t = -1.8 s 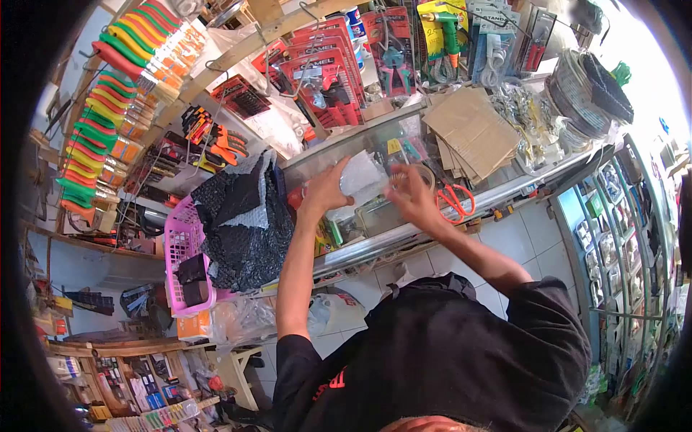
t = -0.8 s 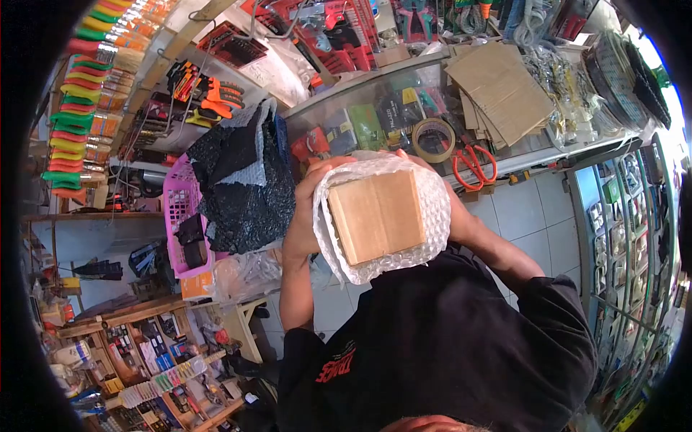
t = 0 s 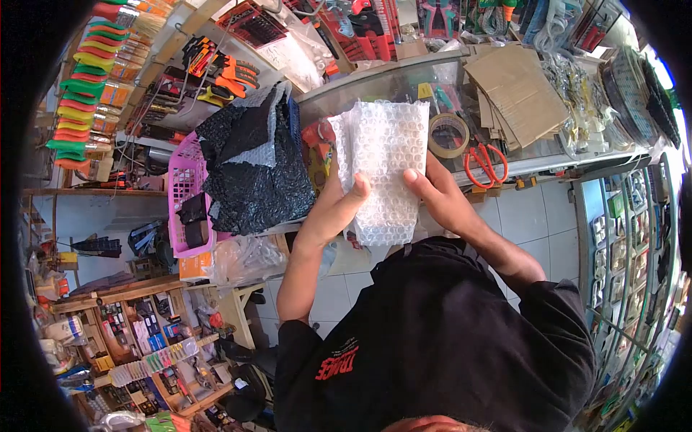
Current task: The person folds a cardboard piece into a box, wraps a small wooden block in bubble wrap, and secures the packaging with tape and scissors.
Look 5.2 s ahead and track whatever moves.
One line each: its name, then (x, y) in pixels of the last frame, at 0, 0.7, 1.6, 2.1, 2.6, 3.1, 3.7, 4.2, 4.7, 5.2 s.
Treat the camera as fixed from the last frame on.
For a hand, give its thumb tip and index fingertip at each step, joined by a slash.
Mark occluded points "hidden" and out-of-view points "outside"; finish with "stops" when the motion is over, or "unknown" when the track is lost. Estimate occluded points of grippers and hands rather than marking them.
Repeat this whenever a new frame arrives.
bubble-wrapped wooden block: (383, 171) (372, 156) (349, 129) stops
roll of clear tape: (447, 135) (447, 135) (446, 134) (433, 149) (439, 166) (429, 171) (421, 159) (434, 142) (433, 145) (431, 149)
left hand: (362, 177)/(361, 145) (374, 160)/(346, 120) (368, 144)/(349, 110) (416, 151)/(407, 130) (425, 159)/(421, 157) (414, 157)/(410, 155) (412, 139)/(408, 136) (423, 125)/(422, 121) (429, 132)/(422, 123) (432, 129)/(428, 124)
right hand: (402, 173)/(399, 152) (388, 169)/(382, 155) (450, 159)/(453, 139) (440, 165)/(443, 155) (438, 181)/(443, 170) (425, 185)/(434, 169) (415, 172)/(424, 159) (432, 154)/(439, 153) stops

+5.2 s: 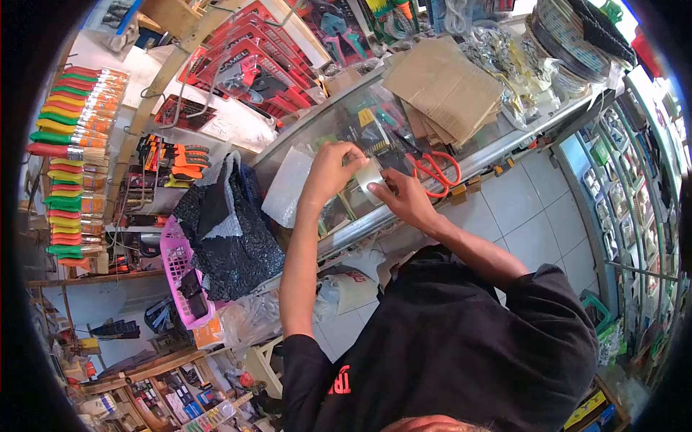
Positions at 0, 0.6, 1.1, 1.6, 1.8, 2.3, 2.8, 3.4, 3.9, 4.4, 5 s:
roll of clear tape: (370, 179) (374, 178) (370, 165) (367, 158) (367, 157) (367, 158) (369, 161) (371, 160) (370, 161) (371, 159) (360, 150)
orange-handled scissors: (428, 168) (427, 166) (426, 176) (430, 165) (424, 148) (423, 126) (405, 133) (391, 133) (392, 133) (391, 136) (386, 132)
left hand: (364, 160)/(359, 156) (360, 159)/(360, 153) (358, 143)/(359, 134) (353, 138)/(351, 133) (354, 137)/(351, 132) (352, 140)/(350, 134) (355, 142)/(351, 136) (353, 144)/(350, 140) (355, 146)/(352, 141) (355, 145)/(352, 140) (349, 129)/(347, 127)
right hand: (371, 188)/(378, 179) (421, 175)/(426, 161) (426, 186)/(426, 163) (435, 180)/(433, 152) (432, 160)/(418, 124) (431, 144)/(415, 111) (415, 153)/(400, 121) (399, 153)/(382, 128) (397, 157)/(385, 126) (390, 167)/(376, 126) (385, 155)/(377, 121)

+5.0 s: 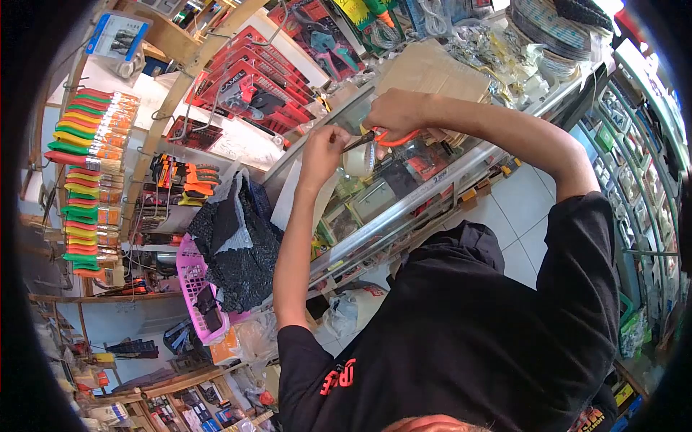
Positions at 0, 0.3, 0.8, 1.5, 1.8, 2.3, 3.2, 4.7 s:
roll of clear tape: (359, 157) (359, 158) (369, 152) stops
orange-handled scissors: (379, 135) (380, 134) (398, 128) (440, 163) (438, 179) (425, 155) stops
left hand: (346, 138)/(344, 136) (311, 129)/(323, 118) (368, 162)/(346, 139) (380, 159)/(358, 132) (386, 167)/(375, 135) (382, 172)/(363, 147) (380, 233)/(392, 226) (293, 197)/(291, 198)
right hand: (381, 157)/(372, 127) (382, 155)/(374, 126) (394, 144)/(400, 119) (435, 158)/(446, 144) (438, 188)/(437, 164) (423, 163)/(425, 139) (391, 229)/(381, 208) (381, 230)/(370, 218)

